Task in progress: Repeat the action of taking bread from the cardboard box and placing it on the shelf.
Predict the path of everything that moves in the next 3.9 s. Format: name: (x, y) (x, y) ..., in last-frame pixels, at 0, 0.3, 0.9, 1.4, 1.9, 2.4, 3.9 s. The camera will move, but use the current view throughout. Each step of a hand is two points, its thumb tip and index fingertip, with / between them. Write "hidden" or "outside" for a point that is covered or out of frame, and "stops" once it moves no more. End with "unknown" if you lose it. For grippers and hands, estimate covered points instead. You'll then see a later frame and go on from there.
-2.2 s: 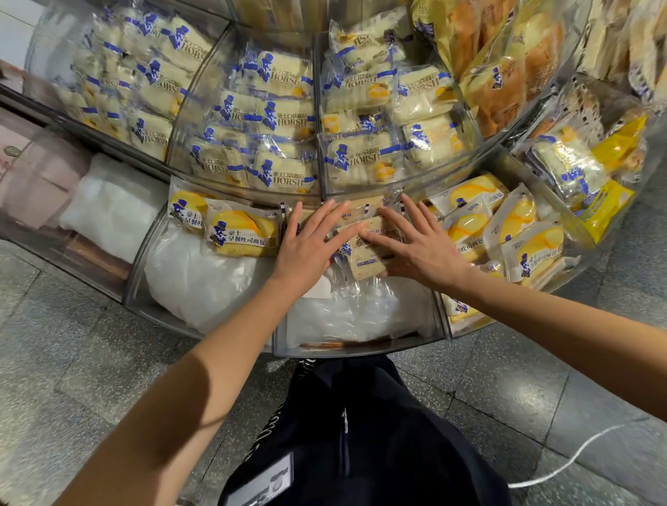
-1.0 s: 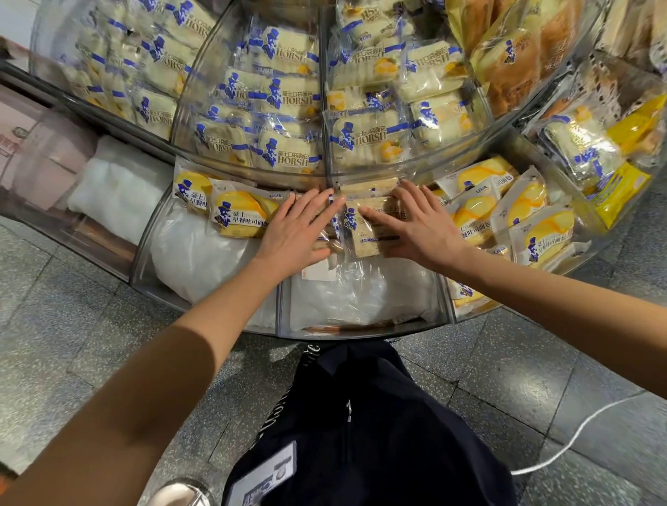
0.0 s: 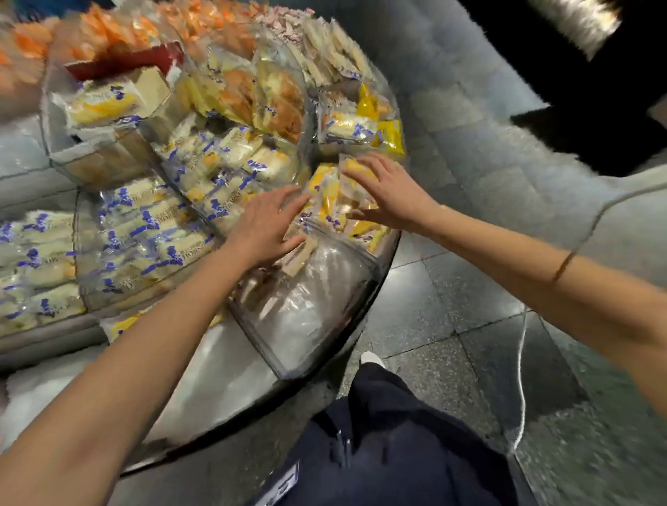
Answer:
left hand: (304, 239)/(307, 194) (396, 241)/(420, 197) outside outside unknown
right hand: (350, 215)/(355, 177) (443, 247)/(457, 207) outside outside unknown

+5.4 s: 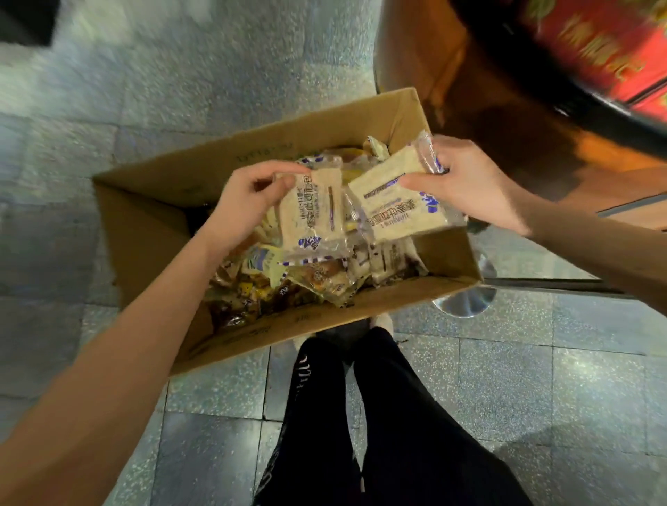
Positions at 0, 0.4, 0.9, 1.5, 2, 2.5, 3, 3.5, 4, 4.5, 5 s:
beige toast bread packet: (313, 212) (165, 208) outside outside outside outside outside outside outside outside outside
beige toast bread packet: (401, 195) (305, 180) outside outside outside outside outside outside outside outside outside
left hand: (286, 178)/(303, 172) (103, 132)/(137, 137) outside outside unknown
right hand: (396, 179)/(419, 174) (290, 135)/(256, 13) outside outside unknown

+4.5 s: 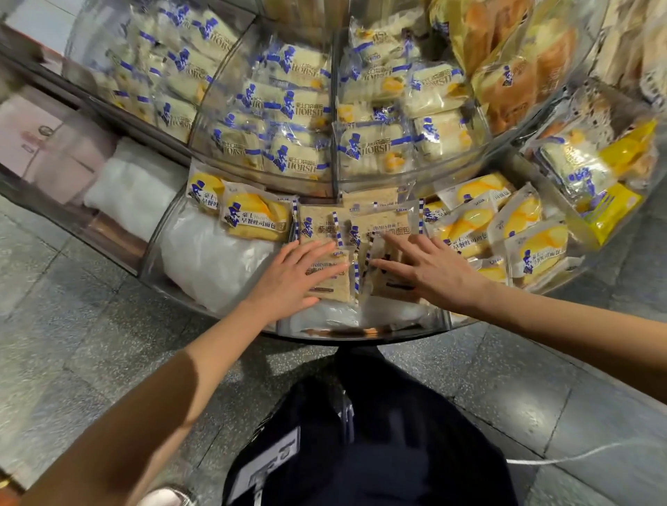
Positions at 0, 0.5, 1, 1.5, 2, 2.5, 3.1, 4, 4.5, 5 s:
beige toast bread packet: (393, 268) (392, 272) (389, 265) (391, 272) (394, 281) hidden hidden hidden hidden hidden
left hand: (316, 302)/(343, 257) (329, 294)/(350, 253) (331, 291)/(352, 248) (328, 295)/(349, 249) (342, 284)/(367, 240) (390, 347)/(453, 341) outside outside outside outside
right hand: (418, 287)/(377, 252) (401, 303)/(364, 259) (400, 290)/(361, 249) (411, 311)/(373, 256) (397, 312)/(385, 250) (434, 426)/(487, 383) outside outside outside outside

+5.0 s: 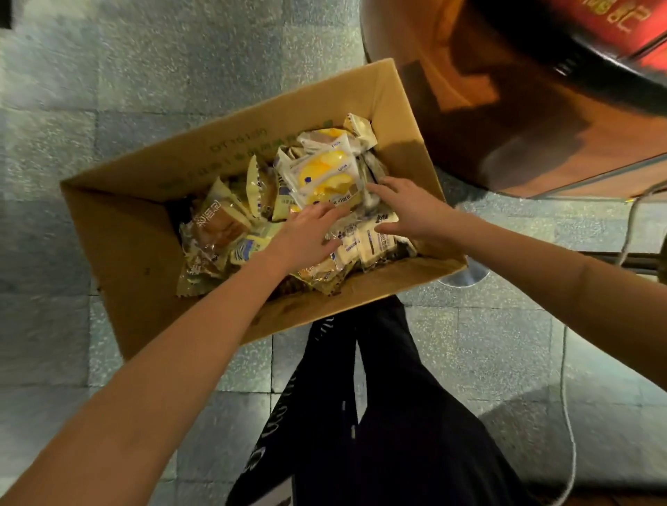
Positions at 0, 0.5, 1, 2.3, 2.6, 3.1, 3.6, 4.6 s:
beige toast bread packet: (345, 247) (345, 247) (345, 246) (230, 206) (175, 214) outside outside outside
beige toast bread packet: (377, 240) (377, 240) (379, 245) (322, 180) (274, 161) (5, 366) outside outside
left hand: (341, 237)/(346, 202) (337, 238)/(344, 216) (343, 242)/(348, 229) (204, 218)/(206, 189) (150, 228)/(140, 194) outside outside outside
right hand: (375, 229)/(366, 184) (381, 236)/(353, 226) (380, 237)/(347, 235) (312, 144)/(291, 136) (298, 167)/(237, 120) outside outside outside

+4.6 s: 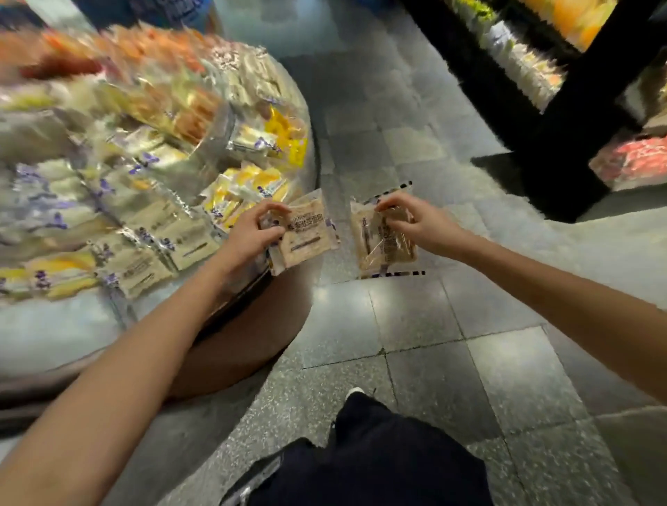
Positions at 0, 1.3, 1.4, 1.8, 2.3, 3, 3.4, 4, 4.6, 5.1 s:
beige toast bread packet: (302, 232) (125, 293) (126, 296) (129, 295) (133, 293) (146, 304) (147, 302) (148, 301) (139, 312) (139, 312)
beige toast bread packet: (384, 237) (189, 252) (192, 255) (185, 261) (185, 262) (193, 276) (195, 277) stops
left hand: (278, 233)/(287, 215) (117, 305)/(119, 284) (121, 305)/(122, 284) (123, 293)/(123, 284) (127, 297)/(118, 290) (148, 307)/(150, 303) (153, 304)/(151, 296) (143, 295)/(140, 288) (151, 230)/(150, 224) (204, 169)/(208, 154)
right hand: (383, 220)/(371, 212) (181, 241)/(158, 248) (180, 245)/(161, 255) (166, 249)/(146, 262) (171, 250)/(160, 257) (184, 267)/(171, 276) (184, 267)/(162, 276) (183, 266)/(171, 269) (185, 220)/(172, 207) (233, 186)/(228, 161)

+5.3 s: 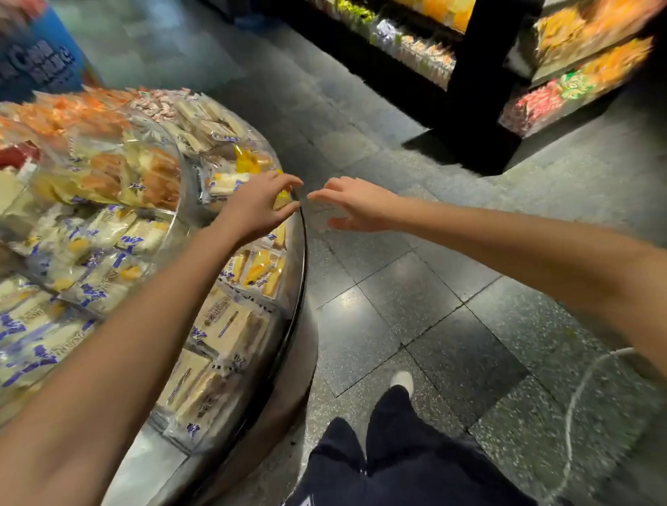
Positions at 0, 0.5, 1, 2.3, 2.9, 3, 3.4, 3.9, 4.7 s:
left hand: (291, 206)/(291, 188) (521, 237)/(531, 220) outside unknown
right hand: (323, 224)/(307, 194) (571, 296)/(572, 249) outside unknown

